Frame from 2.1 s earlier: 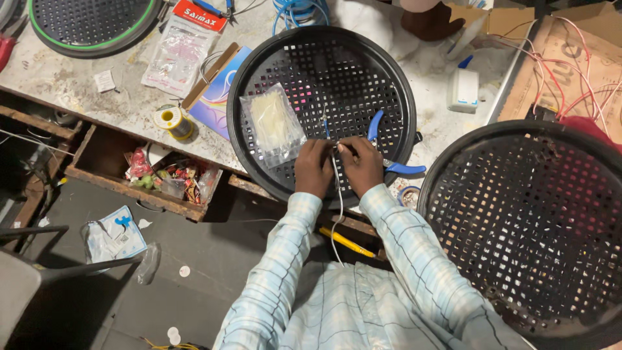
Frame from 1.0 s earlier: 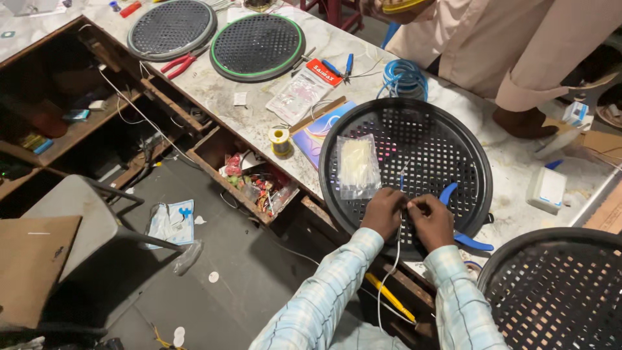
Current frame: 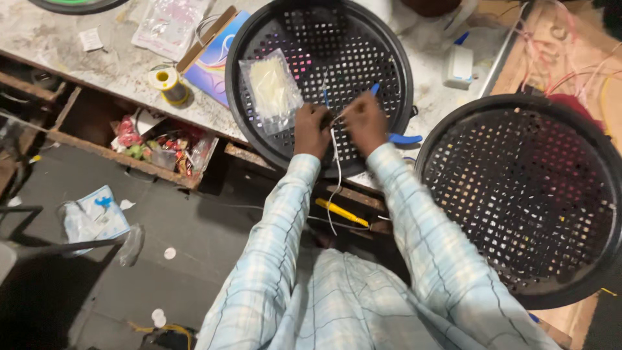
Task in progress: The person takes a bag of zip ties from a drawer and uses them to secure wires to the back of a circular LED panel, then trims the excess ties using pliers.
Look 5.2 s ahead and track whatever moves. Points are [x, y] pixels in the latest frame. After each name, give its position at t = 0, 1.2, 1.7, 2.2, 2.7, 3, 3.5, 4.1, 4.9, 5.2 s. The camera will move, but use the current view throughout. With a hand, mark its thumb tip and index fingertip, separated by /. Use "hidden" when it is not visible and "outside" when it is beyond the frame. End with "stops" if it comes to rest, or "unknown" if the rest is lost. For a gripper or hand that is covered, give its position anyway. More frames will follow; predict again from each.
blue-handled cutting pliers: [391, 126] [372, 114] [374, 109] [367, 118] [362, 136] [353, 139] [356, 137] [361, 124] [389, 132] [384, 106]
white cable with blue end: [337, 160] [341, 167] [331, 164] [329, 165] [330, 174] [325, 173] [327, 177] [330, 164] stops
white zip tie: [337, 119] [325, 121] [321, 114] [321, 117] [323, 149] [318, 151] [319, 144] [318, 133] hidden hidden
left hand: [327, 124]/[328, 113] [327, 121]/[324, 114] [318, 117]/[318, 112] [318, 116]/[317, 113] [323, 151]/[323, 149] [319, 150]/[318, 152] [318, 134]/[317, 135] [313, 124]/[313, 124] [279, 143]/[281, 136] [269, 127]/[265, 117]
right hand: [347, 108]/[352, 110] [370, 128]/[384, 105] [351, 133]/[344, 115] [342, 127]/[339, 121] [344, 157]/[337, 148] [336, 164]/[328, 149] [345, 163]/[332, 145] [349, 153]/[340, 142] [368, 153]/[364, 125] [353, 132]/[362, 106]

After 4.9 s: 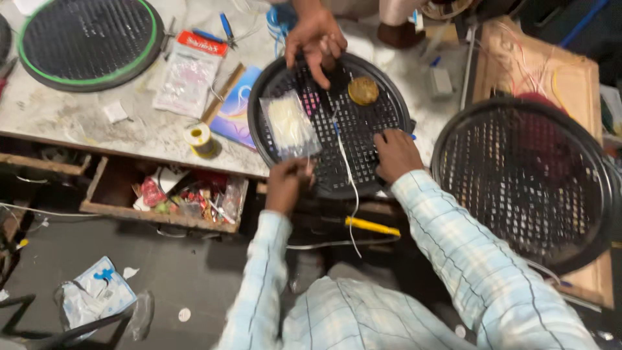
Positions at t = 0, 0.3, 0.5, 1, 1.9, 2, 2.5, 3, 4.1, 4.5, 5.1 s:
round black mesh panel with red rim: [330, 124] [330, 124] [330, 124] [330, 124] [330, 124] [330, 124] [330, 124] [329, 129] [332, 134] [333, 136] [334, 138]
clear bag of white zip ties: [291, 124] [291, 124] [293, 111] [265, 114] [305, 132] [308, 135] [316, 132] stops
blue-handled cutting pliers: [404, 141] [396, 121] [406, 96] stops
white cable with blue end: [350, 180] [350, 180] [352, 175] [361, 201] [354, 178] [353, 177] [358, 181] [368, 167] stops
white zip tie: hidden hidden hidden hidden hidden hidden [352, 150] [350, 125] [362, 116] [365, 117] [364, 121]
left hand: [309, 168]/[309, 161] [297, 156]/[292, 148] [302, 122]/[290, 116] [290, 105]/[281, 108] [293, 112]/[290, 112] [293, 109]/[289, 107] [353, 147]/[333, 136] [276, 167]/[275, 176] [318, 154]/[323, 149] [314, 154]/[319, 149] [311, 153]/[317, 148]
right hand: [383, 164]/[375, 141] [367, 149]/[372, 125] [345, 136]/[347, 129] [344, 152]/[344, 150] [357, 155]/[357, 155] [358, 154]/[357, 154] [361, 145]/[355, 144] [365, 119]/[367, 117] [372, 106]/[373, 111] [372, 107]/[376, 116] [373, 108]/[377, 118]

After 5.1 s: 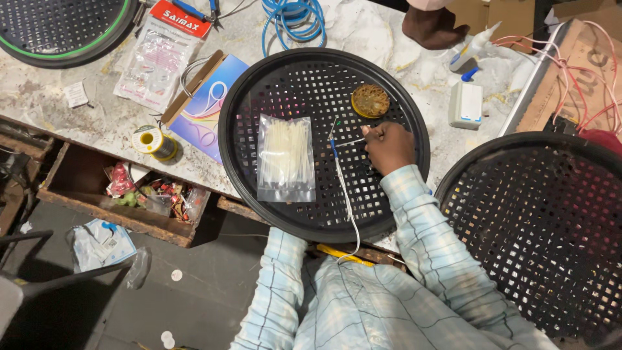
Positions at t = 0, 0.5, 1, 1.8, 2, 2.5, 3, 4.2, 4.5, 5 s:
white cable with blue end: [347, 202] [347, 202] [347, 202] [333, 199] [334, 202] [335, 206] stops
white zip tie: [350, 142] [348, 144] [322, 148] [329, 147] stops
left hand: [288, 165]/[298, 158] [276, 168]/[287, 158] [252, 191]/[242, 191] [320, 151]/[321, 143] [322, 150]/[320, 134] [324, 155]/[329, 138] [323, 157]/[328, 138] [328, 161]/[329, 143] stops
right hand: [363, 128]/[367, 139] [357, 131]/[365, 142] [336, 142]/[344, 150] [336, 149]/[335, 141] [334, 146]/[336, 136] [336, 143]/[336, 140] [338, 144]/[337, 142] [339, 143]/[342, 139] [340, 141]/[344, 138] [341, 137]/[343, 133]

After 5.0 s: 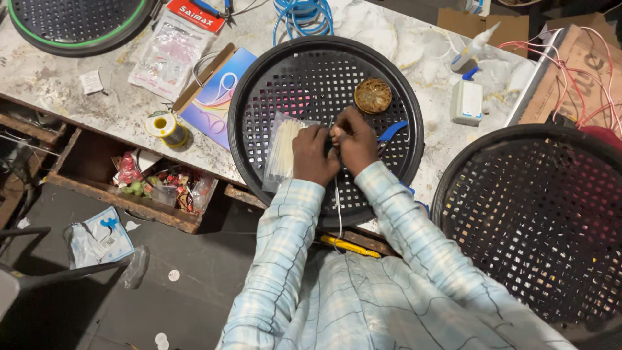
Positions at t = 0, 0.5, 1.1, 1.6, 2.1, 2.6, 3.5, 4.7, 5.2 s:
clear bag of white zip ties: [282, 150] [282, 150] [282, 150] [282, 150] [282, 150] [282, 150] [292, 156] [442, 230] [457, 229]
blue-handled cutting pliers: [391, 133] [391, 133] [391, 149] [355, 127] [354, 127] [359, 116] [366, 186] [479, 250] [547, 207]
white zip tie: [332, 136] [336, 134] [326, 139] [327, 128] [328, 129] [336, 121] hidden hidden hidden
left hand: [334, 152]/[330, 132] [335, 143]/[329, 134] [322, 139]/[322, 130] [321, 125]/[319, 123] [324, 126]/[321, 124] [336, 121]/[332, 114] [283, 173]/[256, 159] [426, 228]/[434, 220] [291, 204]/[273, 211]
right hand: [342, 130]/[345, 126] [352, 127]/[358, 121] [384, 164]/[389, 137] [360, 136]/[350, 122] [352, 136]/[344, 124] [359, 129]/[352, 113] [372, 198]/[368, 170] [458, 243]/[478, 233] [468, 197]/[506, 177]

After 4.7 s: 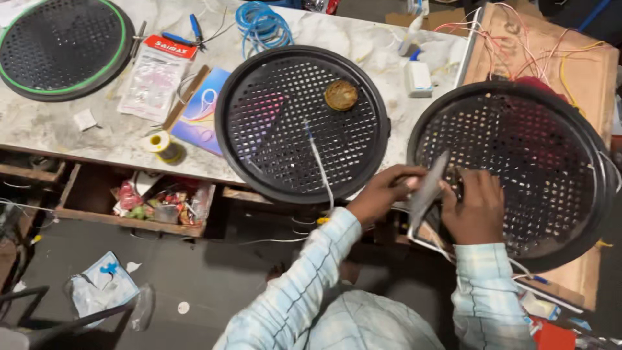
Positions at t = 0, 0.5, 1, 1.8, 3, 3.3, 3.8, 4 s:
round black mesh panel with red rim: [301, 124] [308, 123] [302, 119] [333, 110] [266, 148] stops
clear bag of white zip ties: [428, 190] [442, 190] stops
blue-handled cutting pliers: [457, 190] [506, 146] [491, 166] [491, 166] [466, 172] [457, 249] [263, 284] [250, 274]
round yellow tin of flux: [340, 95] [340, 95] [351, 84] [400, 78] stops
white cable with blue end: [324, 175] [324, 175] [324, 175] hidden [255, 258] [264, 261] [249, 234] [248, 234]
left hand: [410, 184]/[417, 178] [291, 193]/[276, 205] [294, 164]/[275, 161] [355, 173]/[357, 144] [248, 290]/[258, 280] [258, 293]/[267, 284] [243, 243]/[252, 242] [240, 241]/[248, 241]
right hand: [438, 188]/[452, 175] [441, 154]/[468, 130] [344, 99]/[370, 62] [393, 123]/[380, 109] [473, 196]/[483, 184] [442, 269]/[448, 256] [262, 283]/[274, 278] [253, 269]/[262, 259]

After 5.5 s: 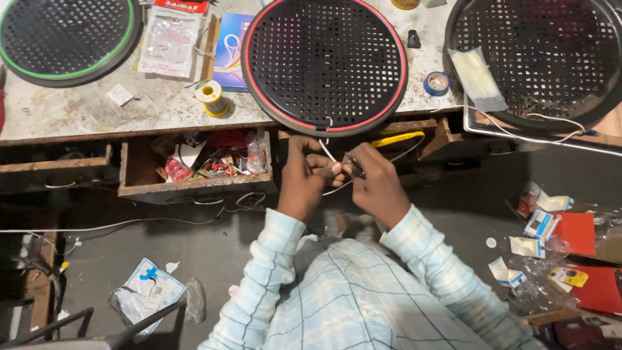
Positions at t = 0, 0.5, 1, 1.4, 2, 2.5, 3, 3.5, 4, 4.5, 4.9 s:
blue-handled cutting pliers: [356, 166] [363, 88] [342, 114] [340, 109] [342, 110] [340, 107] [360, 70] [288, 84] [240, 79] [275, 63] [300, 52]
white cable with blue end: [329, 156] [322, 120] [328, 123] [325, 118] [330, 122] [328, 117] [316, 99] hidden hidden hidden hidden
wooden drawer full of clutter: [197, 163] [197, 163] [197, 163] [197, 163] [197, 163] [197, 163] [197, 163] [219, 176] [205, 149] [173, 139] [173, 139]
left hand: [336, 162]/[322, 144] [332, 90]/[326, 82] [332, 110]/[330, 110] [341, 110]/[324, 111] [328, 99]/[329, 100] [330, 95]/[329, 96] [326, 89]/[303, 92] [282, 194]/[274, 188] [275, 182]/[275, 183] [188, 203]/[187, 210] [221, 201]/[224, 204]
right hand: [358, 172]/[351, 158] [347, 97]/[349, 94] [354, 131]/[344, 109] [356, 124]/[349, 110] [349, 126]/[348, 109] [349, 117]/[342, 103] [355, 80]/[356, 77] [302, 106]/[286, 90] [257, 98]/[250, 87] [336, 74]/[345, 64] [267, 167]/[265, 166]

